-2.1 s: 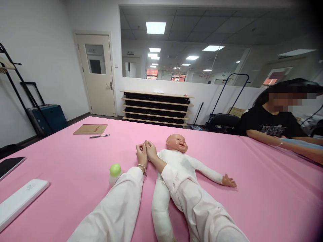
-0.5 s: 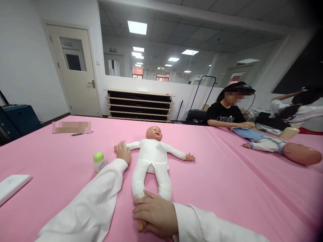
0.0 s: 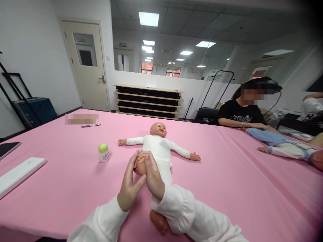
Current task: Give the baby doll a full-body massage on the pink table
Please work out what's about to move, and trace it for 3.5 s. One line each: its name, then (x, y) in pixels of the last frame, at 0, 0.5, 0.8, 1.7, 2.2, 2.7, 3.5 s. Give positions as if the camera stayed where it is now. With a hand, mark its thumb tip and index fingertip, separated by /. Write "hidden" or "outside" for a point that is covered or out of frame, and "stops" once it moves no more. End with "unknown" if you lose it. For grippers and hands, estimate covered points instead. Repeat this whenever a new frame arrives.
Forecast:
left hand: (143, 173)/(137, 153) (140, 168)/(137, 155) (136, 165)/(137, 155) (130, 207)/(137, 192) (184, 221)/(197, 208) (195, 182)/(196, 186) (197, 196)/(196, 186)
right hand: (147, 155)/(139, 157) (145, 159)/(137, 164) (139, 162)/(136, 163) (154, 236)/(155, 200) (189, 214)/(180, 204) (197, 189)/(194, 178) (203, 187)/(193, 182)

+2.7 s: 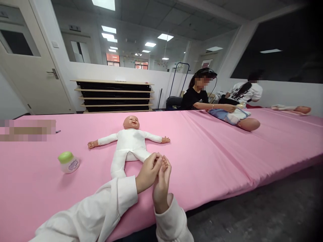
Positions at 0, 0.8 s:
left hand: (163, 159)/(165, 161) (166, 169)/(165, 161)

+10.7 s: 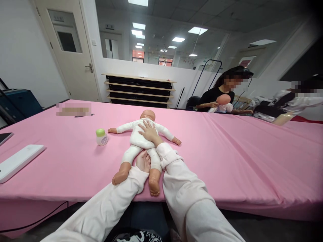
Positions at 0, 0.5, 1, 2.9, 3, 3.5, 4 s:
baby doll in white bodysuit: (143, 136) (145, 136) (146, 136) (150, 138) (150, 138) (150, 138) (150, 132)
left hand: (148, 150)/(154, 149) (137, 191)/(142, 181) (140, 140)/(134, 132) (152, 125)/(150, 119) (152, 125)/(150, 119) (152, 123)/(149, 117) (134, 136)/(138, 125)
right hand: (138, 131)/(139, 124) (147, 134)/(148, 126) (150, 140)/(158, 131) (148, 111)/(152, 110) (149, 111)/(153, 111) (153, 110)/(159, 112) (148, 146)/(142, 140)

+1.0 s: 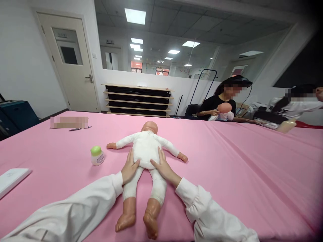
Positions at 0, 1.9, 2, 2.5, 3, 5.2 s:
baby doll in white bodysuit: (146, 152) (151, 152) (151, 152) (151, 153) (152, 148) (152, 148)
left hand: (140, 158)/(134, 148) (153, 138)/(150, 131) (153, 139)/(150, 131) (153, 137)/(149, 129) (134, 155)/(138, 142) (172, 220)/(174, 180)
right hand: (152, 157)/(160, 145) (148, 122)/(152, 121) (149, 122)/(154, 122) (153, 122)/(159, 123) (150, 168)/(142, 160) (171, 181)/(147, 171)

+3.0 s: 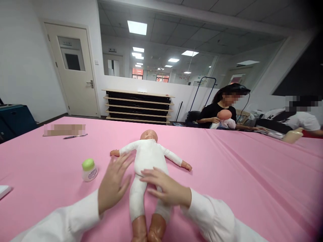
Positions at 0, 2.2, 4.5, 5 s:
left hand: (129, 173)/(134, 158) outside/(175, 209) (153, 157)/(155, 151) (150, 147)/(149, 140)
right hand: (147, 189)/(139, 178) (172, 210)/(143, 195) (154, 155)/(155, 150) (152, 154)/(153, 149)

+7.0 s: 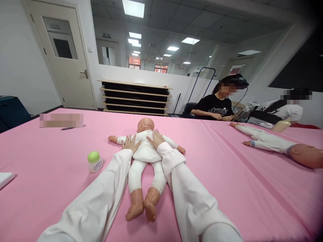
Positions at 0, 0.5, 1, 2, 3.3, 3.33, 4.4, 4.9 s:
left hand: (140, 141)/(134, 135) (138, 143)/(134, 138) (155, 157)/(156, 147) (149, 156)/(152, 154) (146, 136)/(149, 135) (145, 134)/(148, 131) (152, 155)/(156, 150) (150, 144)/(154, 138)
right hand: (147, 138)/(154, 131) (168, 146)/(169, 140) (155, 158)/(154, 146) (151, 132)/(153, 122) (155, 164)/(151, 154) (156, 164)/(151, 155) (156, 164)/(151, 158) unknown

